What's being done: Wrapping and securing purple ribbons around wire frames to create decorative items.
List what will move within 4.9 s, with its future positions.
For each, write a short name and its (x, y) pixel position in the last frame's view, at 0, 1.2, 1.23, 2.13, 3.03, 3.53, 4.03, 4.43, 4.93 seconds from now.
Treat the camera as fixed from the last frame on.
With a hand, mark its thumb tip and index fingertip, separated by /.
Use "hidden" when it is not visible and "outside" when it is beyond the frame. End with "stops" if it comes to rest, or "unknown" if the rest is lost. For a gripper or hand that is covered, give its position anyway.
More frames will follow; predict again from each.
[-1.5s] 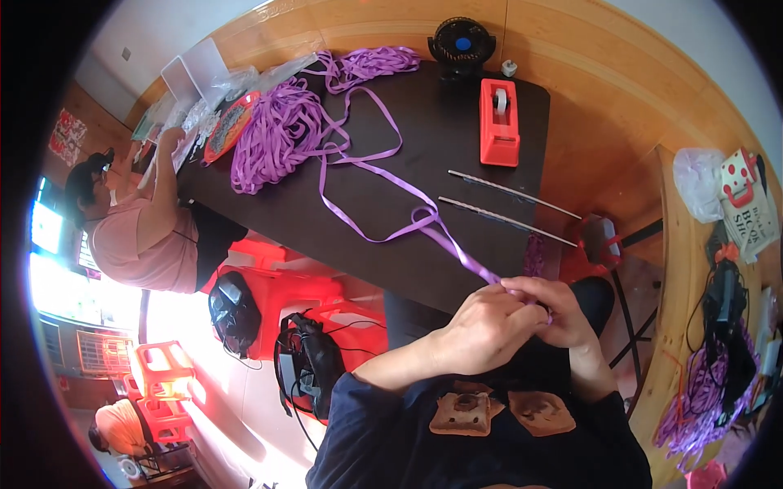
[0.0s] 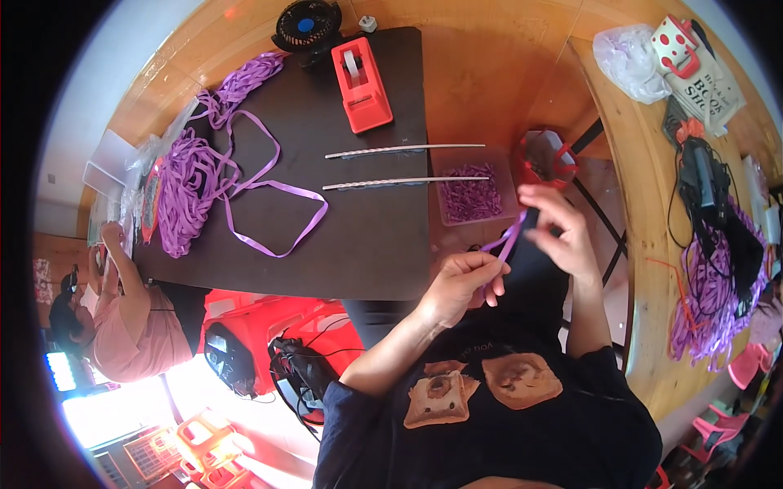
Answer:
purple ribbon loop: (510, 238) (487, 169) (485, 166) (466, 196) (459, 209) (464, 213) (468, 196) (462, 193) (459, 183)
left hand: (495, 262)/(507, 273) (483, 189)/(493, 189) (479, 186)/(489, 185) (470, 262)/(480, 261) (458, 277)/(457, 272) (468, 270)/(464, 265) (478, 219)/(473, 212) (465, 203)/(460, 197) (460, 193)/(467, 189)
right hand: (533, 235)/(525, 201) (501, 138)/(486, 130) (496, 136)/(481, 128) (450, 218)/(446, 220) (457, 280)/(456, 281) (460, 289)/(461, 286) (479, 303)/(474, 298) (471, 310)/(466, 304) (465, 316)/(456, 309)

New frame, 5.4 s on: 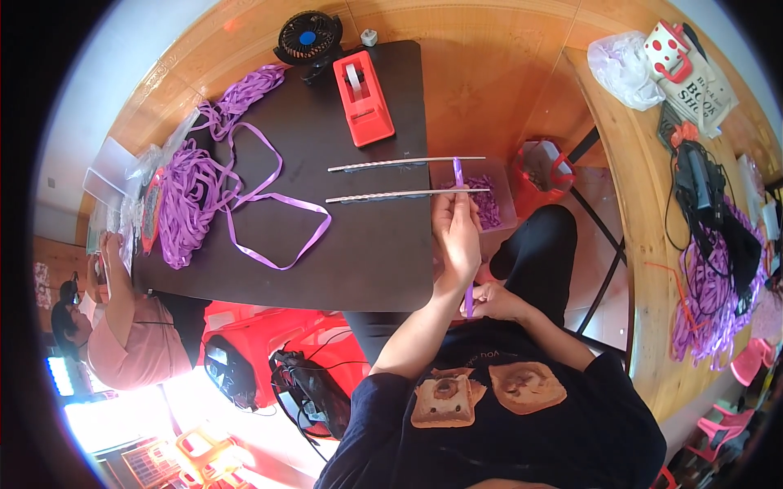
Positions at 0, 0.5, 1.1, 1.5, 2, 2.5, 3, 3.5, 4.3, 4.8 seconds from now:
purple ribbon loop: (460, 186) (466, 192) (462, 193) (457, 217) (465, 161) (463, 173) (456, 183) (460, 210) (466, 192) (462, 170)
left hand: (461, 191)/(470, 192) (466, 217)/(475, 215) (466, 239)/(478, 237) (468, 283)/(448, 234) (479, 247)/(480, 232) (460, 190)/(457, 173) (459, 199)/(466, 195) (464, 268)/(474, 266) (473, 272)/(479, 261) (468, 206)/(465, 191)
right hand: (467, 315)/(461, 312) (515, 236)/(513, 223) (466, 222)/(463, 204) (461, 161)/(457, 161) (449, 127)/(447, 131) (461, 148)/(458, 154) (461, 226)/(461, 230) (483, 243)/(479, 229) (474, 187)/(471, 174) (450, 143)/(452, 150)

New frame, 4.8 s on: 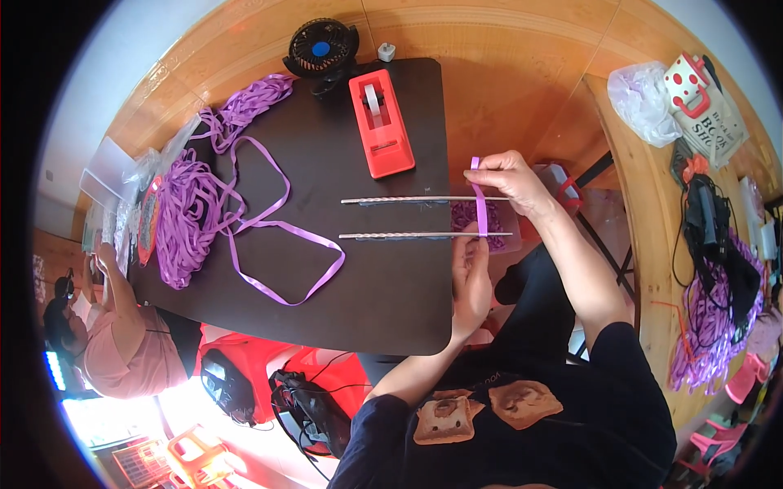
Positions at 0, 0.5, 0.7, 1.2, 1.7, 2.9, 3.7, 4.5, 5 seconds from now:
purple ribbon loop: (481, 204) (479, 191) (480, 204) (477, 211) (472, 212) (479, 215) hidden (481, 219) (481, 222)
piece of clear tape: hidden hidden hidden hidden hidden (388, 122) (402, 154) (481, 207) (477, 214)
left hand: (485, 243)/(482, 226) (478, 239)/(476, 222) (476, 226)/(467, 206) (482, 213)/(486, 202) (478, 228)/(481, 213) (445, 224)/(482, 227) (452, 225)/(498, 222) (448, 230)/(490, 227) (448, 232)/(487, 229)
right hand: (470, 175)/(471, 183) (468, 158)/(474, 167) (471, 175)/(474, 183) (493, 233)/(487, 224) (479, 246)/(471, 242) (398, 127)/(403, 139) (405, 159)/(411, 165) (485, 210)/(502, 214) (477, 212)/(502, 212)

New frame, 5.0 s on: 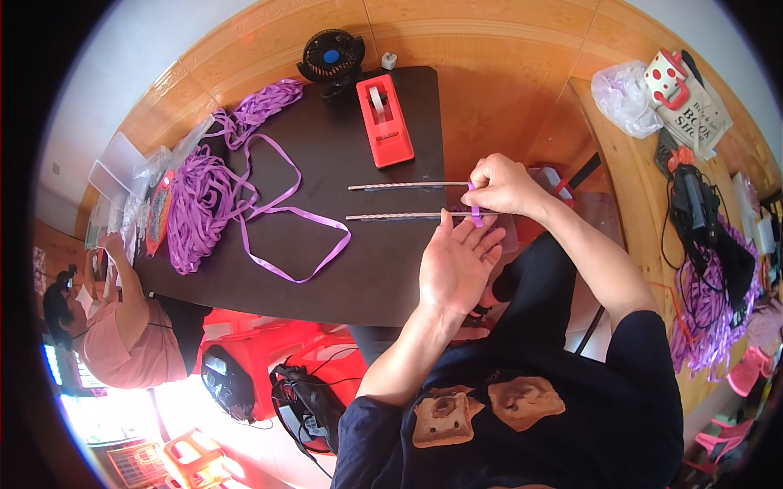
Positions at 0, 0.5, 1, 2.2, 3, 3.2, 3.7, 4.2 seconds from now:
right hand: (471, 200)/(494, 199) (475, 202)/(496, 198) (468, 203)/(496, 199) (499, 190)/(489, 199) (467, 206)/(460, 205) (470, 209)/(464, 206) stops

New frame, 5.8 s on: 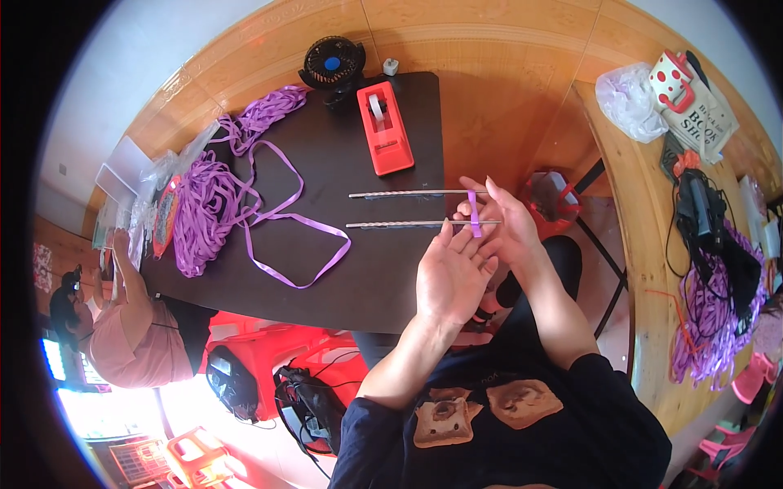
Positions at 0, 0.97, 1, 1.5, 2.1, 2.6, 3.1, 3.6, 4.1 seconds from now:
purple ribbon loop: (475, 214) (473, 213) (474, 214) (481, 217) (535, 189) hidden hidden hidden hidden
purple ribbon loop: (296, 218) (296, 218) (296, 218) (296, 218) (330, 269) (501, 312) (496, 253) (515, 259) (520, 263)
left hand: (443, 224)/(482, 220) (443, 225)/(482, 222) (443, 225)/(481, 222) (510, 291)/(525, 271) (382, 282)/(379, 278) (471, 336)/(476, 330) (421, 287)/(454, 277) (508, 318)/(507, 296) (518, 291)/(522, 289)
right hand: (491, 180)/(465, 182) (478, 207)/(461, 184) (482, 206)/(464, 184) (482, 194)/(477, 181) (537, 191)/(537, 179) (534, 291)/(532, 283) (550, 242)/(540, 234) (558, 250)/(550, 228) (540, 253)/(535, 235)

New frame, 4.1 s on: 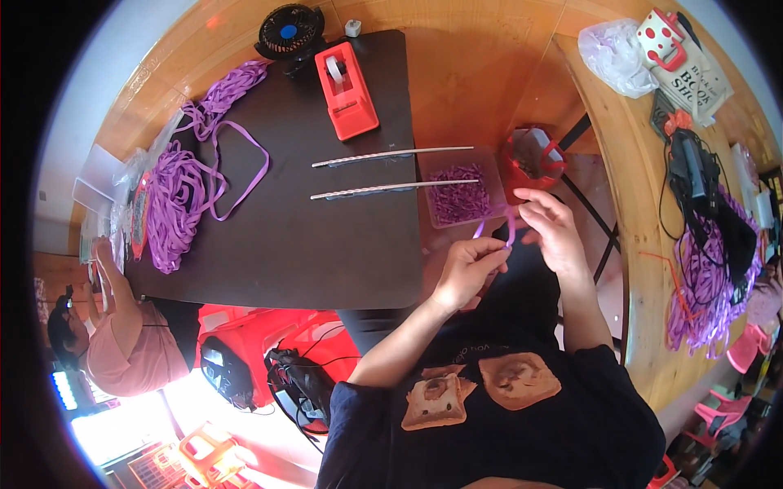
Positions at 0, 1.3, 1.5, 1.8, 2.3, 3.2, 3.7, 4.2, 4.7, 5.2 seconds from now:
purple ribbon loop: (504, 224) (448, 167) (447, 174) (456, 197) (448, 207) (449, 222) (453, 228) stops
left hand: (502, 254)/(507, 251) (450, 185)/(454, 180) (450, 195)/(455, 191) (471, 257)/(472, 254) (458, 279)/(456, 271) (455, 277)/(448, 274) (456, 271)/(452, 268) (453, 265)/(447, 269) (455, 267)/(448, 266) (454, 278)/(454, 274)
right hand: (525, 212)/(519, 193) (446, 142)/(433, 133) (436, 169)/(431, 165) (437, 214)/(432, 214) (445, 254)/(440, 259) (452, 300)/(448, 302) (455, 310)/(456, 307) (452, 313)/(450, 310) (449, 315)/(445, 312) (486, 236)/(486, 224)

